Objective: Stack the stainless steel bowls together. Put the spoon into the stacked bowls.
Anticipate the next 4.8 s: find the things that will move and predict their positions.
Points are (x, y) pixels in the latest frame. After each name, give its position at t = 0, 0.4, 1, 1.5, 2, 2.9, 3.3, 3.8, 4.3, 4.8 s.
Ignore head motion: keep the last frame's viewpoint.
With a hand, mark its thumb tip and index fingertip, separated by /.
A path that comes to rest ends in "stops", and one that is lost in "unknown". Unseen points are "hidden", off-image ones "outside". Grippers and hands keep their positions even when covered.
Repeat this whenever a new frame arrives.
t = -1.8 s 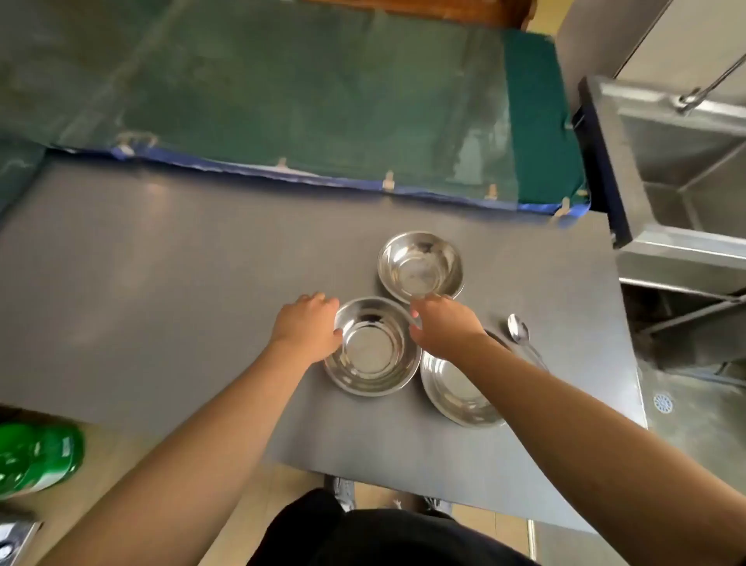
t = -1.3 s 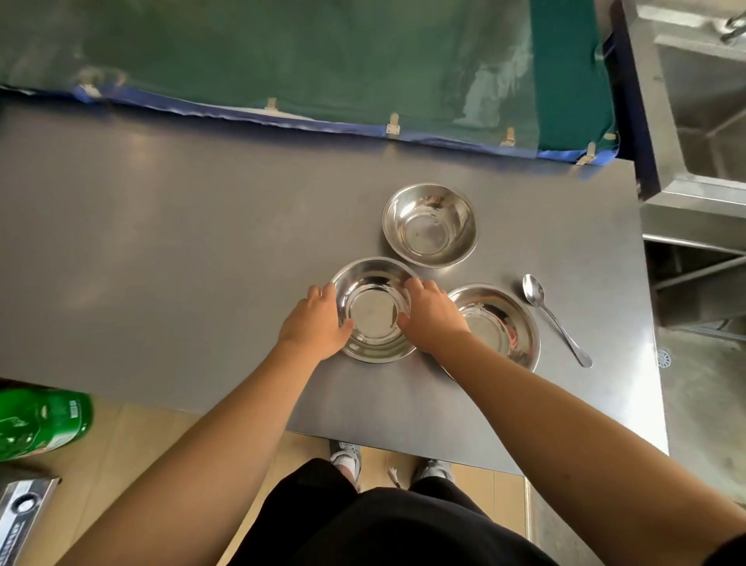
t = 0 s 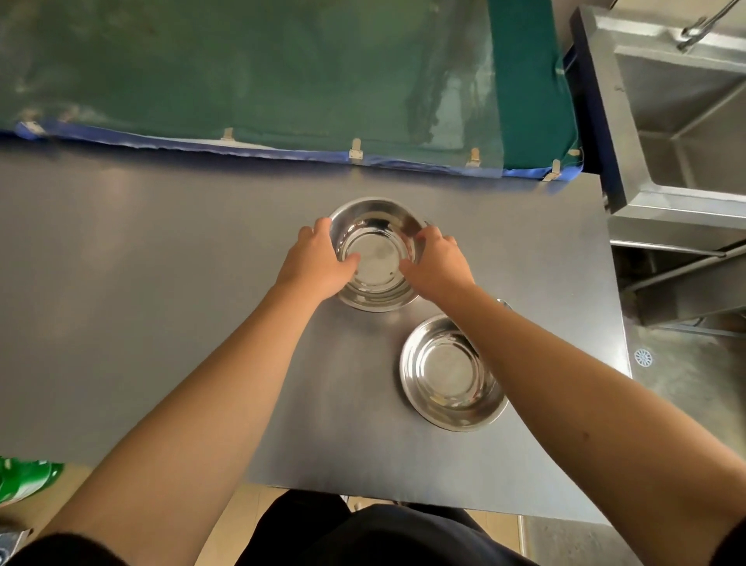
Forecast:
stainless steel bowl: (377, 254) (394, 245) (398, 251) (396, 253) (403, 257) (467, 353) (463, 375) (459, 372) stops
left hand: (357, 254)/(332, 229) (377, 246)/(355, 225) (382, 255)/(360, 233) (379, 244)/(354, 218) (385, 249)/(364, 241) (449, 342)/(431, 312) (447, 371)/(425, 345) (441, 364)/(419, 337) (439, 385)/(419, 329) (437, 403)/(419, 342)
right hand: (403, 259)/(420, 237) (419, 254)/(435, 235) (424, 260)/(438, 243) (423, 256)/(441, 236) (433, 254)/(449, 240) (500, 349)/(519, 338) (493, 376)/(513, 361) (492, 365)/(510, 356) (539, 359)/(544, 344) (541, 366)/(537, 366)

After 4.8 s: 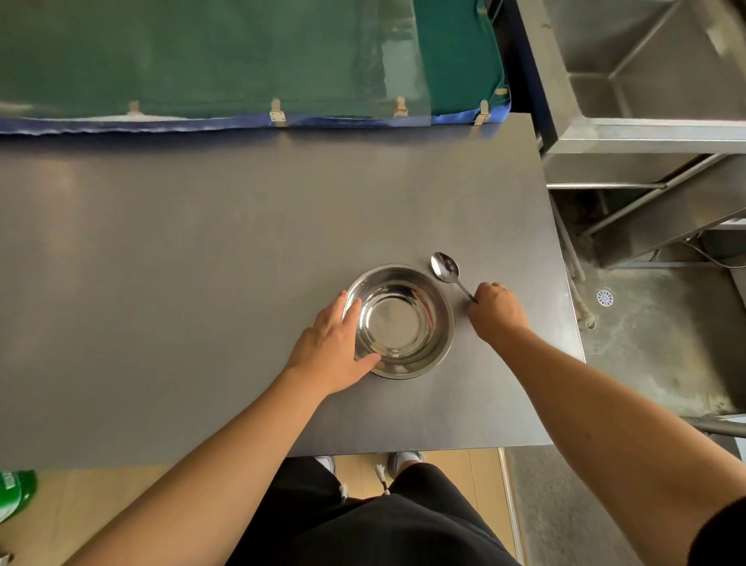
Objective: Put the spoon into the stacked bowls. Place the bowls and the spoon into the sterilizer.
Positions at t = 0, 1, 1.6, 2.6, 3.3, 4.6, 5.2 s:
stainless steel bowl: (396, 321) (396, 321) (396, 321) (396, 327) (613, 418) outside hidden
metal spoon: (459, 284) (410, 324) (402, 325) (414, 334) (556, 391) outside hidden
left hand: (378, 353)/(356, 296) (378, 356)/(356, 299) (376, 351)/(359, 299) (378, 315)/(361, 307) (613, 394)/(578, 372) unknown
right hand: (483, 306)/(482, 307) (439, 350)/(437, 348) (429, 341)/(427, 339) (428, 325)/(448, 326) (665, 442)/(670, 446) unknown

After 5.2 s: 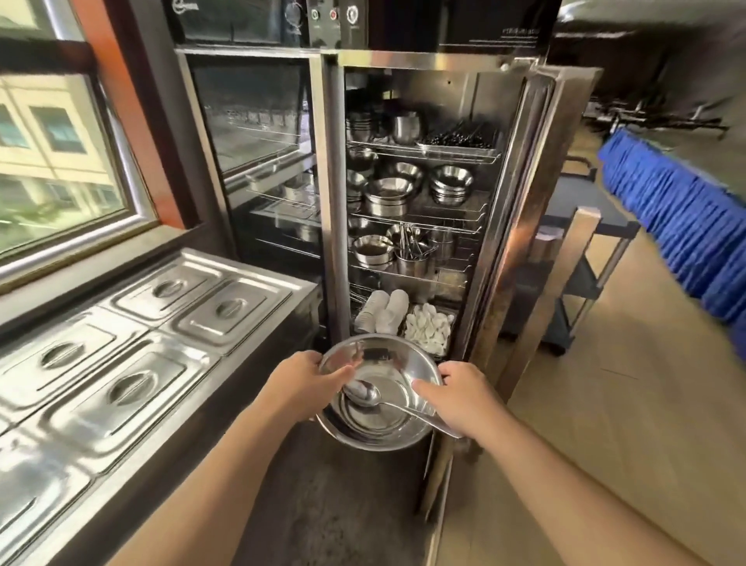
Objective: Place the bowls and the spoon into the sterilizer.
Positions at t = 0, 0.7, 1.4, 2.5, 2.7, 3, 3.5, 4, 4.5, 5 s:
stainless steel bowl: (379, 391) (380, 245) (425, 209) (456, 208) stops
metal spoon: (399, 407) (388, 256) (430, 218) (459, 217) (459, 217) (456, 216) (455, 217) (449, 210) (429, 227) (430, 248)
left hand: (359, 363)/(337, 379) (375, 226)/(357, 242) (418, 200)/(407, 207) (450, 206)/(445, 206) (450, 208)/(445, 204) (444, 211)/(440, 201) (415, 230)/(414, 214) (402, 236)/(404, 218) stops
right hand: (411, 380)/(426, 392) (398, 244)/(409, 255) (439, 204)/(449, 215) (467, 209)/(474, 215) (469, 211)/(474, 214) (464, 211)/(472, 211) (462, 218)/(464, 221) (462, 211)/(458, 218) (440, 229)/(438, 235) (441, 252)/(438, 256)

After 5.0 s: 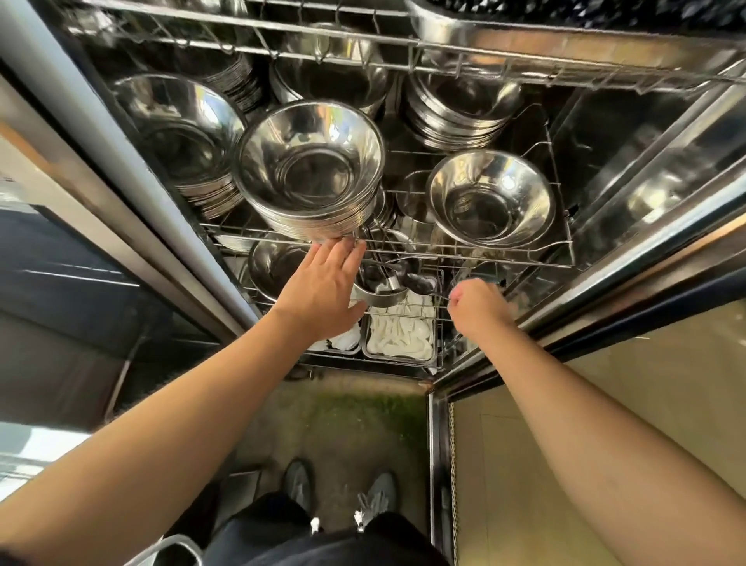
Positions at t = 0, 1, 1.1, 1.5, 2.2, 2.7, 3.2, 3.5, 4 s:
metal spoon: (432, 292) (386, 277) (388, 277) (385, 275) (412, 283) stops
left hand: (370, 299)/(360, 235) (372, 297)/(360, 234) (371, 297)/(360, 234) (372, 297)/(361, 234) (405, 270)/(397, 224) (453, 230)/(428, 176) (480, 234)/(448, 178) (477, 233)/(443, 178) (458, 233)/(422, 179)
right hand: (460, 301)/(454, 313) (415, 283)/(394, 274) (417, 283)/(395, 273) (414, 280)/(392, 269) (431, 293)/(425, 264) (502, 222)/(518, 191) (501, 218)/(549, 186) (497, 220)/(545, 186) (478, 223)/(523, 186)

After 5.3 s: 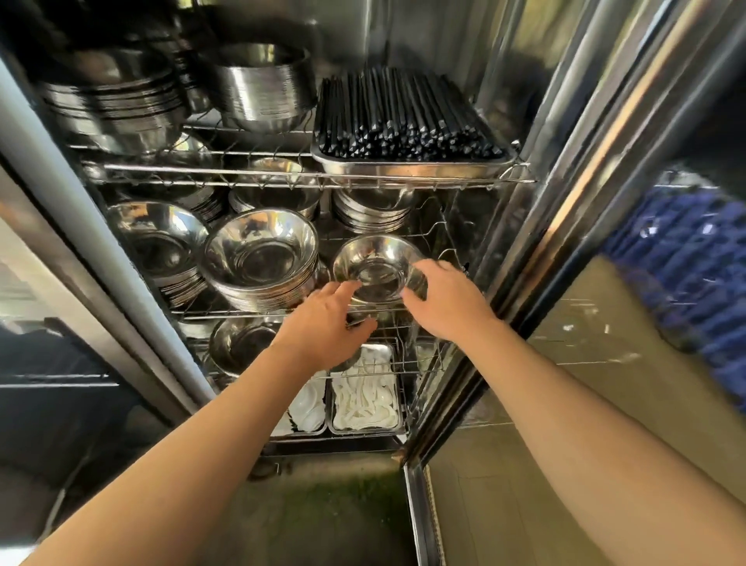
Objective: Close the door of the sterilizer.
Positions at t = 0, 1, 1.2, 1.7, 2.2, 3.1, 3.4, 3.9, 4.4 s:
glass sterilizer door with metal frame: (624, 350) (624, 350) (624, 350) (548, 372) (519, 395) (403, 302) (415, 284) (400, 251) (389, 242)

